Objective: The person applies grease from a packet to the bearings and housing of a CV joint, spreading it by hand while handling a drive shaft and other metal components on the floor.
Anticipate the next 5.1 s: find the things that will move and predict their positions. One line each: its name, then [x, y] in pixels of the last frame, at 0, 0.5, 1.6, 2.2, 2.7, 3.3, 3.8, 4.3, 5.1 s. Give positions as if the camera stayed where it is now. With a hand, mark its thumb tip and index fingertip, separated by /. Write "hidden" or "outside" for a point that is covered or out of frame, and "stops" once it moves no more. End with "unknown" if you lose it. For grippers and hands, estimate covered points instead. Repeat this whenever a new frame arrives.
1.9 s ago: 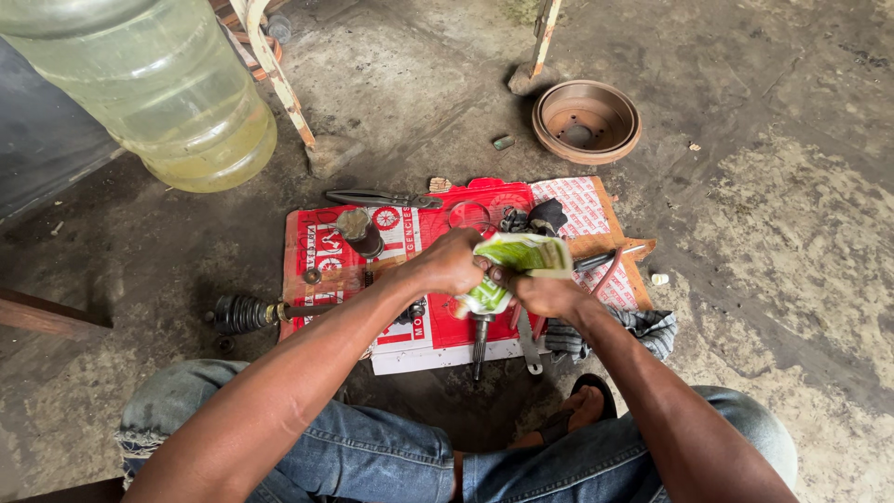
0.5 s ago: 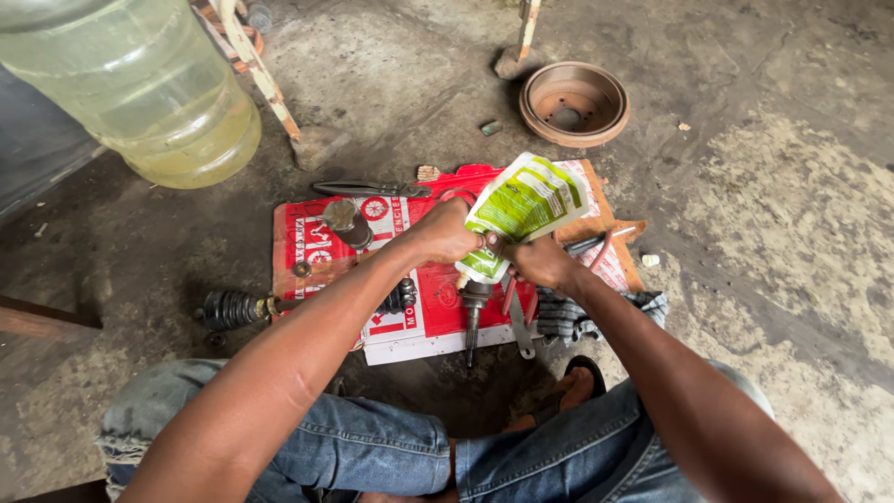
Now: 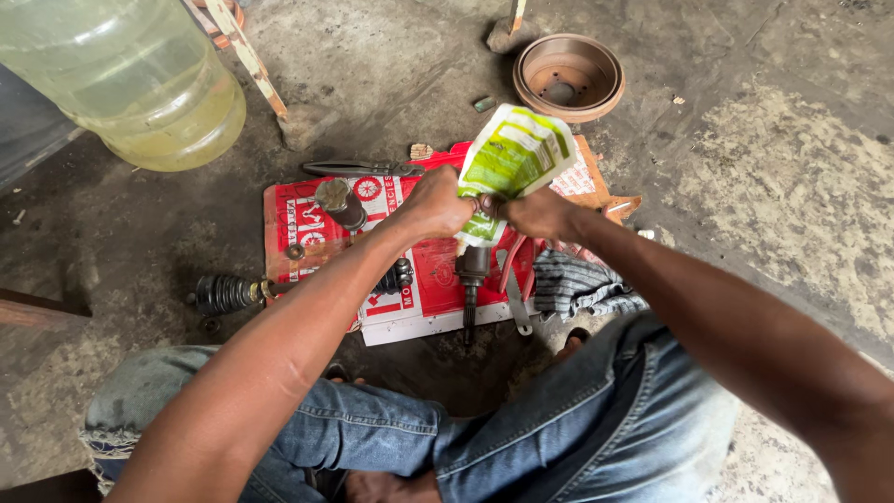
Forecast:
green and white grease packet: [507, 168] [510, 177] [514, 144] [492, 171] [490, 173] [500, 163] [492, 174] stops
left hand: [479, 203]/[458, 195] [472, 215]/[459, 206] [491, 178]/[477, 172] [479, 173]/[485, 167] [483, 174]/[477, 171] [487, 185]/[472, 175] [468, 186]/[478, 183] [470, 192]/[476, 189] [464, 195]/[476, 179]
right hand: [487, 204]/[486, 213] [494, 212]/[492, 216] [491, 174]/[495, 175] [510, 185]/[497, 170] [504, 188]/[499, 170] [503, 188]/[503, 193] [505, 184]/[494, 182] [503, 188]/[491, 179] [505, 194]/[495, 195]

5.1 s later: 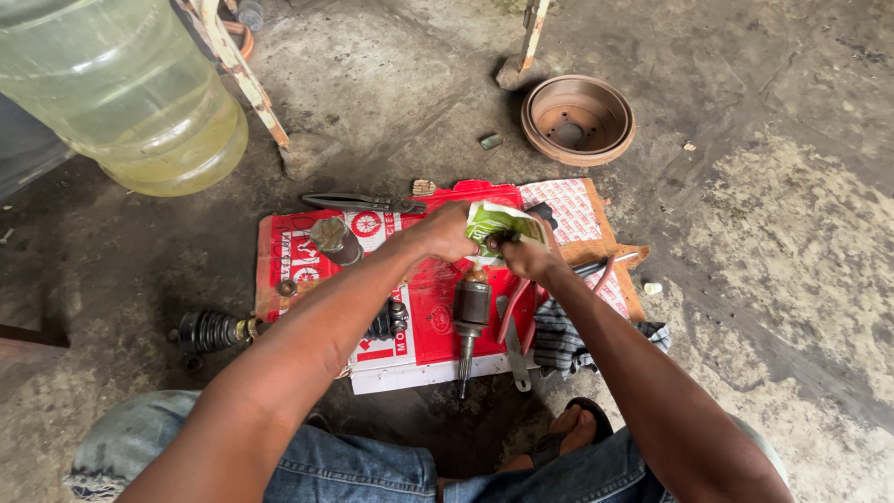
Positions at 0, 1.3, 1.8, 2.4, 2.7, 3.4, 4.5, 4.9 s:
green and white grease packet: [499, 228] [505, 211] [506, 229] [491, 204] [449, 173] [375, 223] stops
metal CV joint housing with splined stub shaft: [471, 309] [471, 309] [471, 309] [471, 309] [471, 309] [471, 309] [458, 274] [462, 278]
left hand: [471, 248]/[483, 232] [478, 243]/[477, 230] [476, 242]/[489, 233] [467, 232]/[460, 225] [457, 221]/[455, 212] [443, 251]/[413, 246] [478, 294]/[440, 273] [480, 303]/[447, 276]
right hand: [512, 246]/[501, 247] [485, 246]/[488, 231] [502, 242]/[492, 244] [494, 230]/[490, 262] [502, 227]/[485, 254] [498, 239]/[479, 255] [496, 338]/[453, 255] [501, 326]/[464, 276]

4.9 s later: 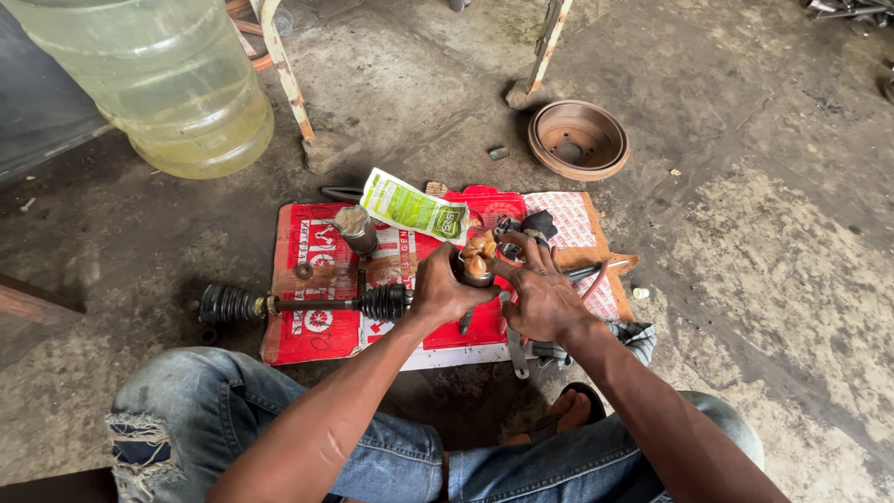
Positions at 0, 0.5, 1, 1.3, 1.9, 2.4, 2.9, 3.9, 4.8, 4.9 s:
metal CV joint housing with splined stub shaft: [476, 271] [475, 271] [465, 259] [471, 259] [474, 266] [474, 271] [478, 274] [470, 279] [458, 283] [462, 282]
left hand: [494, 292]/[465, 267] [494, 297]/[463, 263] [491, 277]/[446, 256] [500, 277]/[448, 254] [500, 289]/[456, 260] [495, 299]/[465, 256] [489, 302]/[475, 267] [483, 312]/[479, 275] [466, 316]/[465, 279] [471, 317]/[470, 278]
right hand: [515, 311]/[484, 265] [520, 304]/[490, 263] [496, 309]/[485, 245] [491, 310]/[486, 252] [526, 299]/[481, 255] [541, 289]/[512, 240] [520, 306]/[484, 270] [525, 311]/[481, 269] [529, 311]/[480, 251] [508, 320]/[489, 242]

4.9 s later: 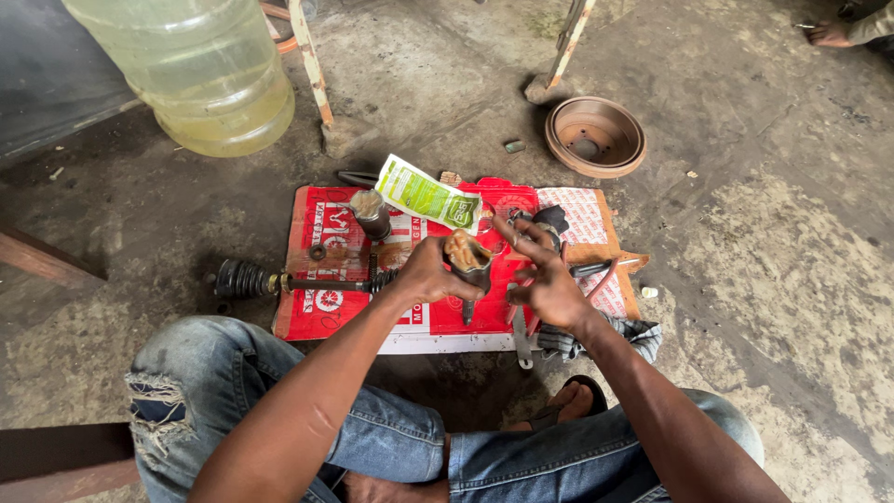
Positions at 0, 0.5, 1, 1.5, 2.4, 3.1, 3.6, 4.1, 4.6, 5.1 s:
metal CV joint housing with splined stub shaft: [469, 264] [440, 260] [473, 263] [496, 272] [489, 264] [486, 269] [485, 260] stops
left hand: [477, 299]/[478, 261] [456, 285]/[452, 250] [482, 293]/[482, 261] [499, 306]/[473, 233] [491, 297]/[470, 237] [485, 296]/[472, 233] [503, 293]/[465, 223] [499, 286]/[464, 236] [494, 291]/[467, 236] [491, 289]/[468, 242]
right hand: [514, 303]/[498, 225] [516, 292]/[497, 255] [537, 288]/[486, 254] [533, 302]/[505, 244] [522, 298]/[513, 237] [542, 290]/[484, 247] [531, 286]/[487, 245] [528, 287]/[485, 244] [516, 304]/[501, 246] [533, 287]/[496, 258]

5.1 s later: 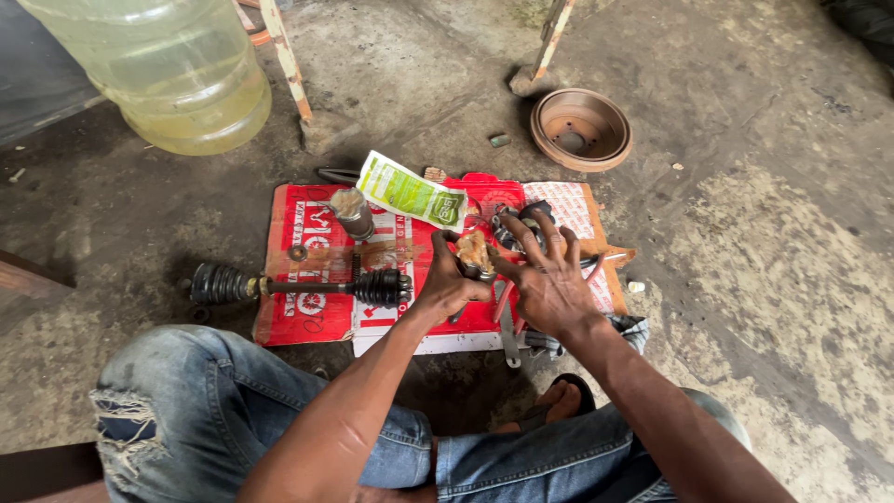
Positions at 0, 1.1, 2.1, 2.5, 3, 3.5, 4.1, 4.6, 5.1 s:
left hand: [485, 290]/[461, 242] [491, 290]/[463, 246] [494, 298]/[466, 246] [494, 292]/[463, 244] [494, 279]/[455, 244] [501, 279]/[467, 248] [487, 281]/[453, 242] [499, 286]/[460, 246] [498, 291]/[462, 243]
right hand: [528, 290]/[490, 259] [517, 311]/[485, 259] [527, 300]/[497, 248] [534, 306]/[492, 263] [517, 307]/[485, 244] [513, 302]/[477, 255] [534, 302]/[499, 261] [523, 316]/[492, 269] [553, 298]/[514, 258]

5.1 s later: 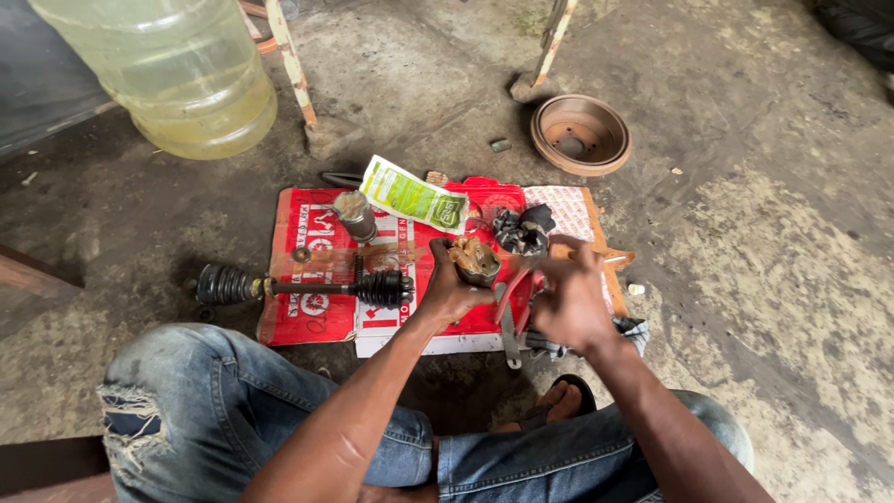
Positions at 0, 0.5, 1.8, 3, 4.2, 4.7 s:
metal CV joint housing with splined stub shaft: [475, 264] [494, 273] [493, 265] [484, 265] [482, 272] [477, 270]
left hand: [497, 295]/[462, 247] [505, 313]/[476, 249] [502, 298]/[465, 251] [499, 299]/[458, 250] [495, 304]/[463, 252] [490, 301]/[459, 248]
right hand: [552, 301]/[513, 262] [526, 296]/[495, 249] [533, 325]/[493, 275] [538, 311]/[509, 278] [521, 306]/[484, 246] [528, 325]/[483, 253]

